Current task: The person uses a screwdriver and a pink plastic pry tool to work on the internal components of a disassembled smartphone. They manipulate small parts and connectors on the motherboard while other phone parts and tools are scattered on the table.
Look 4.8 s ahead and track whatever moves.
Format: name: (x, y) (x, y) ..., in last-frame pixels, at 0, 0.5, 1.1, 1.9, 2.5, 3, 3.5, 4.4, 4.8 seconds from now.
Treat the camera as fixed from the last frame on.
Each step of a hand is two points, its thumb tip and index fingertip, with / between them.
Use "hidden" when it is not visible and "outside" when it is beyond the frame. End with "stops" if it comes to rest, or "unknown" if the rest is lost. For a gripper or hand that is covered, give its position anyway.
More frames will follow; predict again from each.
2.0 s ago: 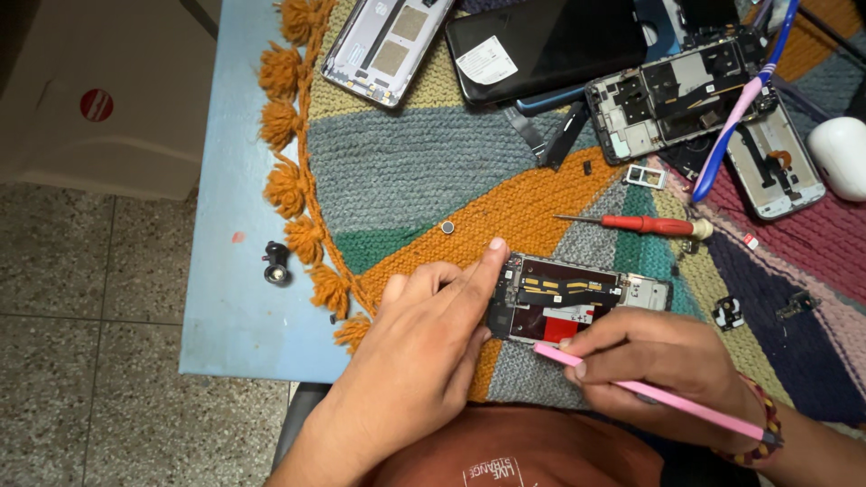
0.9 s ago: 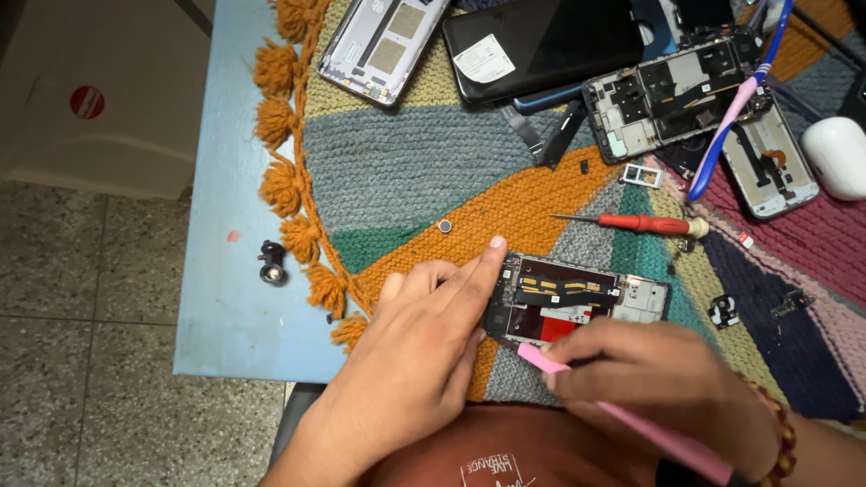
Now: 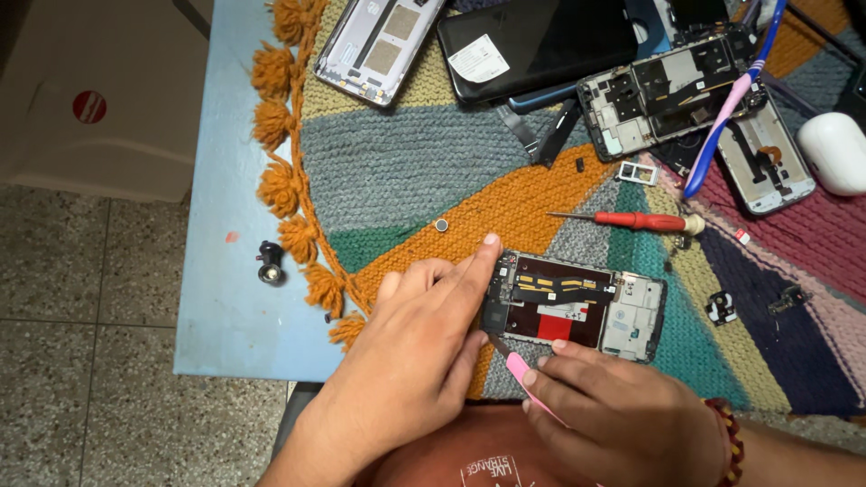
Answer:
pink pry tool: (544, 398) (539, 400) (550, 410) (578, 413) (574, 410) (676, 355) (579, 317) (559, 313) (601, 347)
small circuit board with black flex cable: (529, 294) (529, 294) (529, 294) (529, 294) (529, 294) (529, 294) (509, 290) stops
left hand: (475, 341)/(490, 237) (507, 348)/(490, 232) (468, 335)/(497, 245) (474, 336)/(503, 256) (481, 344)/(495, 249) (487, 344)/(489, 241) (491, 348)/(484, 237) stops
right hand: (550, 432)/(536, 404) (546, 425)/(531, 400) (544, 428)/(532, 407) (547, 416)/(549, 405) (548, 415)/(551, 401) (606, 308)/(600, 283) (529, 293)/(523, 270) (546, 286)/(540, 270) (563, 322)/(542, 296)

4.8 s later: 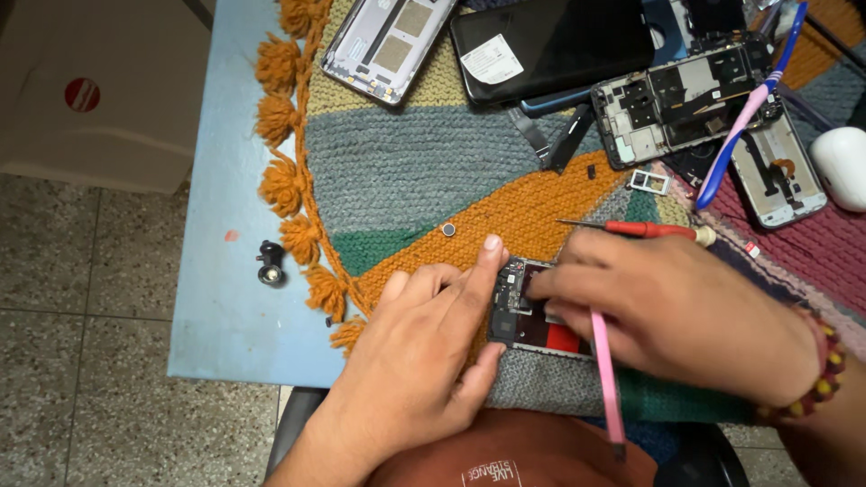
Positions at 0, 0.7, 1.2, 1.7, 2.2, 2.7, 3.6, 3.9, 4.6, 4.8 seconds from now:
pink pry tool: (602, 354) (594, 361) (593, 365) (570, 371) (576, 378) (654, 368) outside (687, 414) (764, 447) (828, 363)
open phone chassis with red tab: (571, 318) (573, 314) (575, 313) (577, 311) (576, 311) (575, 310) (573, 309) (514, 251) (480, 211) (480, 211)
small circuit board with black flex cable: (517, 294) (516, 295) (517, 294) (515, 292) (523, 298) (562, 279) (711, 277) (605, 322) (559, 327) (556, 326)
left hand: (496, 353)/(491, 238) (492, 350)/(493, 243) (496, 351)/(492, 241) (497, 352)/(490, 237) (495, 351)/(486, 234) (496, 347)/(485, 234) (493, 357)/(491, 224) (440, 310)/(402, 171) (542, 374)/(527, 316) (526, 351)/(523, 306)
right hand: (564, 329)/(544, 301) (554, 353)/(528, 315) (539, 345)/(529, 303) (522, 352)/(528, 302) (530, 346)/(532, 317) (588, 287)/(590, 263) (783, 271)/(758, 266) (613, 354)/(622, 322) (665, 364)/(678, 327) (769, 303)/(786, 312)

